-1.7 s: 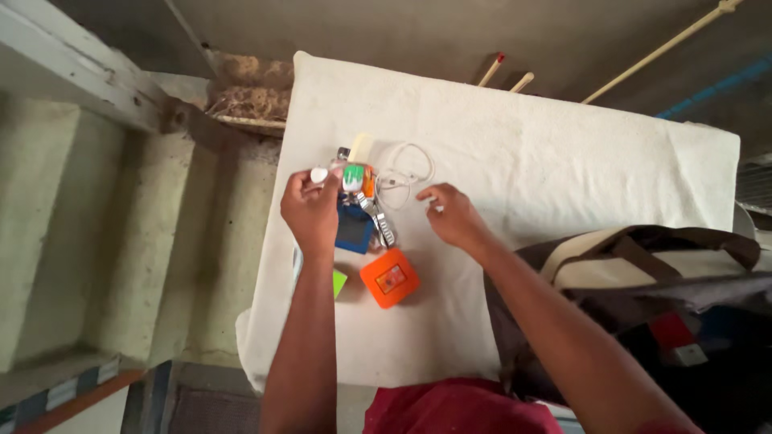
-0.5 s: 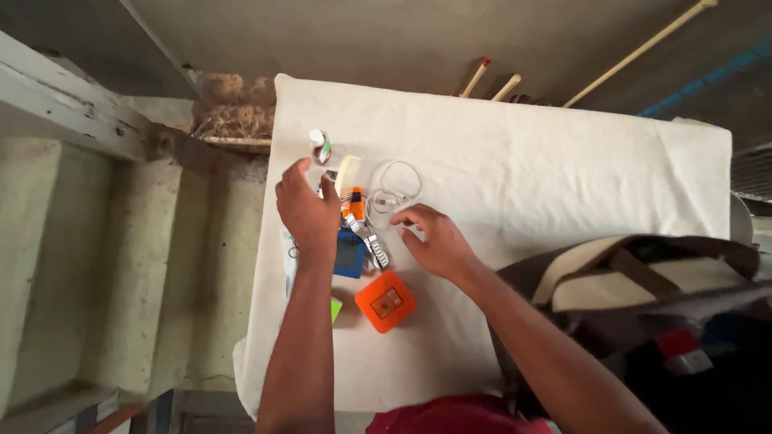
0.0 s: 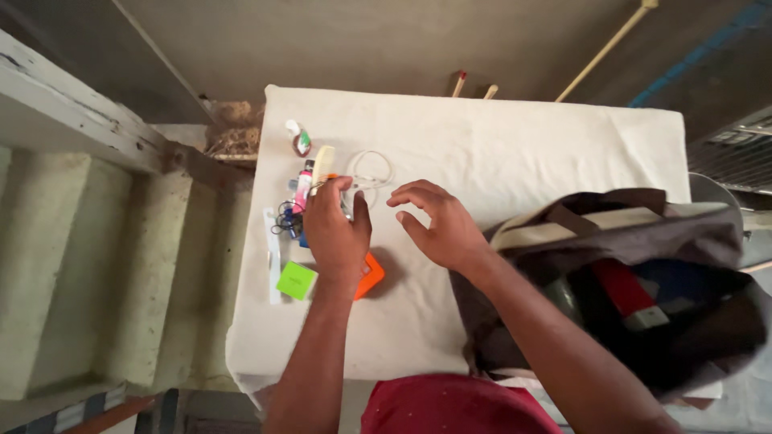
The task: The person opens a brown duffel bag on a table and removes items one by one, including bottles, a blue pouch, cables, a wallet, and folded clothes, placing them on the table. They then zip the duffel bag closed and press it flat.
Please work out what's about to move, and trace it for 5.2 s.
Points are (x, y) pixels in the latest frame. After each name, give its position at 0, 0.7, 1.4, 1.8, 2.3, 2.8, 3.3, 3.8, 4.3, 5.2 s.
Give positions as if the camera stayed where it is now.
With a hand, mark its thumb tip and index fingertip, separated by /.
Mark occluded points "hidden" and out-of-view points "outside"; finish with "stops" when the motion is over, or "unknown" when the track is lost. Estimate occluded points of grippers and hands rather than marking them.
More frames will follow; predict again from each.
brown and beige duffel bag: (609, 295) (590, 281) (529, 265) (528, 264) (540, 276) (520, 271) (506, 270) (591, 305) stops
pale yellow glasses case: hidden (512, 273) (512, 273) (512, 273) (487, 293) (607, 331) (617, 360) (630, 363) (453, 312) (323, 260)
dark sunglasses: hidden hidden hidden hidden hidden hidden hidden (506, 310) (467, 306) (343, 219)
left hand: (359, 194)/(349, 182) (454, 243)/(454, 230) (441, 324)/(433, 319) (452, 298)/(457, 284) (452, 272)/(465, 259) (477, 305)/(477, 263) (468, 323)/(446, 280) (473, 319)/(453, 276) (407, 285)/(389, 253) (362, 259)/(345, 250)
right hand: (402, 216)/(393, 204) (507, 241)/(503, 228) (488, 319)/(482, 288) (493, 310)/(497, 280) (496, 327)/(500, 299) (476, 337)/(465, 313) (457, 330)/(449, 315) (499, 309)/(493, 289) (465, 280)/(453, 276) (394, 278)/(389, 255)

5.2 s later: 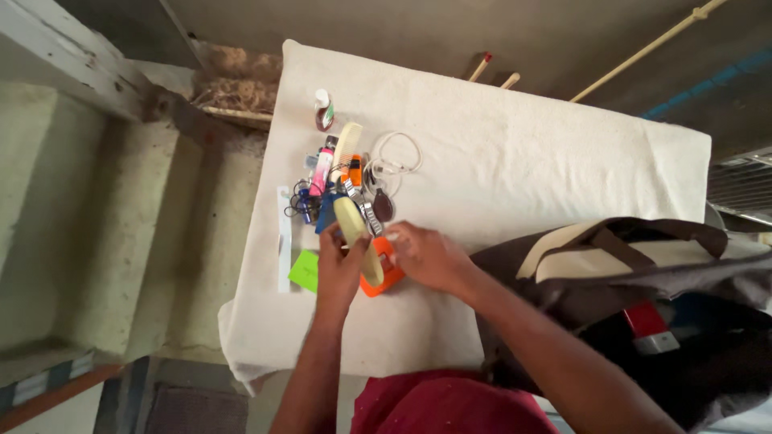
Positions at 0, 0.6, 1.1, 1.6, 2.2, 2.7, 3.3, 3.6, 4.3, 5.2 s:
brown and beige duffel bag: (627, 319) (627, 319) (627, 319) (627, 319) (587, 281) (576, 278) (543, 262) (543, 262) (543, 284) (597, 294)
pale yellow glasses case: (357, 237) (380, 159) (362, 145) stops
clear water bottle with green cap: (437, 263) (437, 263) (437, 263) (437, 263) (437, 263) (437, 263) hidden hidden (432, 274) (599, 299)
left hand: (365, 234)/(345, 223) (391, 187)/(370, 172) (379, 219)/(366, 196) (412, 241)/(405, 215) (459, 273)/(468, 242) (398, 265)/(412, 223) (383, 294)/(384, 288) (412, 306)/(420, 290) (421, 302)/(434, 278) (474, 299)/(467, 249)
right hand: (396, 257)/(392, 233) (412, 278)/(406, 257) (403, 266)/(397, 253) (432, 253)/(424, 240) (480, 313)/(470, 295) (447, 316)/(437, 298) (430, 270)/(428, 259) (424, 282)/(424, 276) (425, 305)/(427, 305) (582, 269)/(570, 247)

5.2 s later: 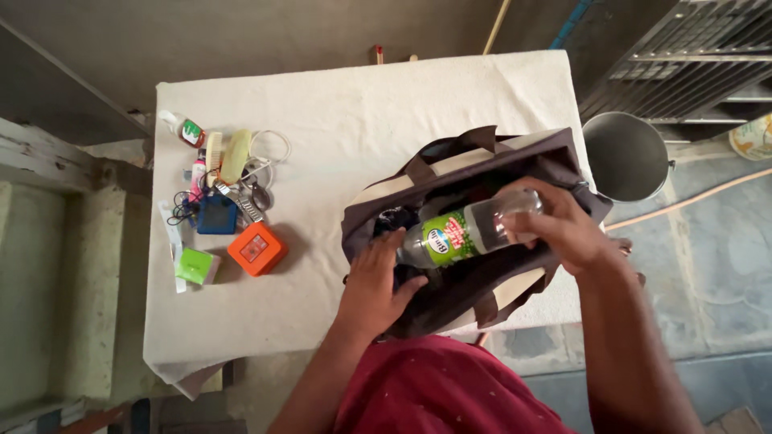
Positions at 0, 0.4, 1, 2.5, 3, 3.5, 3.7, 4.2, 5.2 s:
brown and beige duffel bag: (473, 229) (481, 237) (481, 237) (481, 237) (481, 237) (481, 237) (481, 237) (476, 228) (457, 235)
clear water bottle with green cap: (464, 231) (419, 207) (315, 187) (275, 116) (225, 83) stops
left hand: (421, 276)/(401, 231) (375, 257)/(365, 225) (324, 230)/(317, 212) (330, 229)/(316, 213) (332, 218)/(319, 198) (362, 219)/(354, 198) (393, 227)/(394, 213) (456, 273)/(453, 257) (415, 285)/(418, 264)
right hand: (506, 219)/(497, 203) (462, 160)/(460, 154) (370, 213)/(339, 165) (329, 154)/(346, 115) (345, 141)/(352, 116) (383, 160)/(383, 148) (423, 167)/(424, 157) (476, 246)/(476, 235) (468, 293)/(481, 290)

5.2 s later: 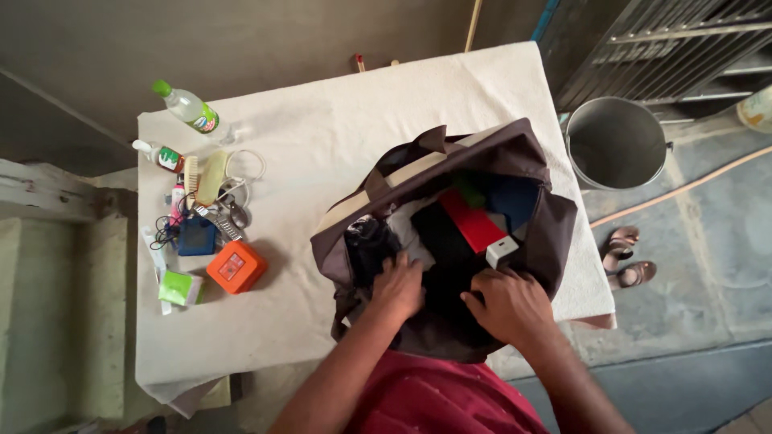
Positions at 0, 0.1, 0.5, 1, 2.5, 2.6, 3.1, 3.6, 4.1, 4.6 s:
white USB charger: (502, 251) (502, 251) (502, 251) hidden (468, 283) (468, 282) (480, 266) (482, 262) (460, 236) (306, 231)
small green spray bottle: (469, 193) (469, 193) (469, 193) (469, 193) (469, 193) (469, 193) (478, 203) (484, 212) (383, 238) (216, 236)
left hand: (416, 290)/(418, 269) (414, 290)/(419, 268) (466, 271)/(473, 258) (502, 268)/(512, 255) (386, 256)/(385, 254) (391, 256)/(394, 246) (454, 226)/(468, 201) (459, 216)/(465, 200) (428, 227)/(407, 205) (332, 224)/(303, 212)
right hand: (465, 296)/(479, 292) (465, 299)/(479, 293) (498, 279)/(513, 260) (511, 292)/(522, 264) (466, 307)/(478, 268) (467, 305)/(478, 265) (473, 285)/(489, 253) (468, 282)/(488, 246) (456, 250)/(473, 207) (389, 226)/(394, 176)

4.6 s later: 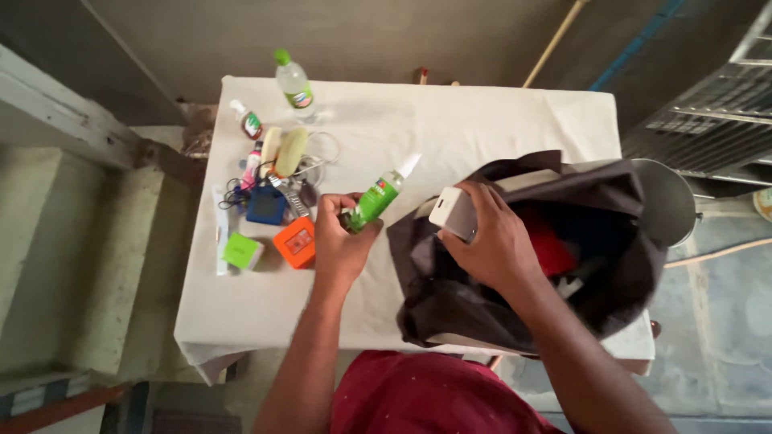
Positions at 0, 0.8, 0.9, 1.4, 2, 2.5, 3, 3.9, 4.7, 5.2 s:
brown and beige duffel bag: (528, 256) (528, 256) (528, 256) (528, 256) (528, 256) (528, 256) (528, 256) (545, 254) (496, 246) (492, 250)
white USB charger: (452, 211) (360, 161) (363, 159) (371, 195) (349, 168) stops
small green spray bottle: (380, 197) (296, 202) (288, 201) (329, 167) (358, 120) (338, 104) stops
black rectangular power bank: (543, 239) (543, 239) (543, 239) (543, 239) (543, 239) (543, 239) (543, 239) (543, 239) (543, 239) (474, 235)
left hand: (379, 219)/(354, 201) (340, 238)/(324, 217) (343, 240)/(325, 226) (384, 215)/(372, 189) (387, 221)/(383, 199) (366, 251)/(361, 229) (375, 233)/(368, 209) (421, 246)/(425, 225) (469, 261)/(475, 231) (453, 276)/(462, 248)
right hand: (443, 232)/(459, 185) (415, 193)/(419, 160) (413, 192)/(417, 161) (408, 236)/(413, 197) (398, 161)/(408, 145) (403, 181)/(422, 146) (399, 180)/(403, 152) (473, 222)/(474, 198) (487, 295)/(497, 272) (495, 283)/(497, 271)

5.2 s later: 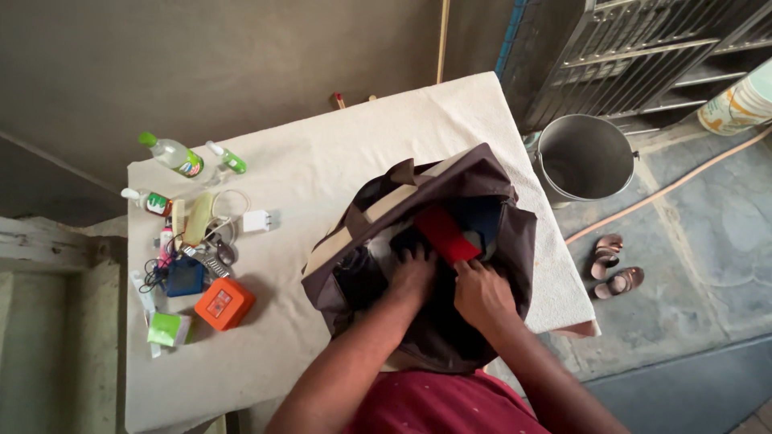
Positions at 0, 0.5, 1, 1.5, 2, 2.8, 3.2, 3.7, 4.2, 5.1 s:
black rectangular power bank: (410, 245) (412, 244) (412, 278) (313, 267) (322, 258) (327, 262) (320, 238) (259, 239) stops
left hand: (429, 280)/(431, 251) (421, 261)/(421, 241) (398, 285)/(394, 266) (302, 290)/(309, 282) (321, 276)/(312, 271) (330, 277)/(317, 275) (332, 255)/(302, 248) (341, 252)/(332, 235) (428, 256)/(433, 236) (444, 264)/(446, 242)
right hand: (460, 279)/(459, 267) (461, 282)/(463, 267) (434, 293)/(436, 265) (348, 252)/(320, 248) (381, 289)/(368, 269) (392, 291)/(383, 270) (373, 283)/(365, 265) (368, 243)/(363, 233) (459, 218)/(453, 207) (467, 265)/(460, 251)

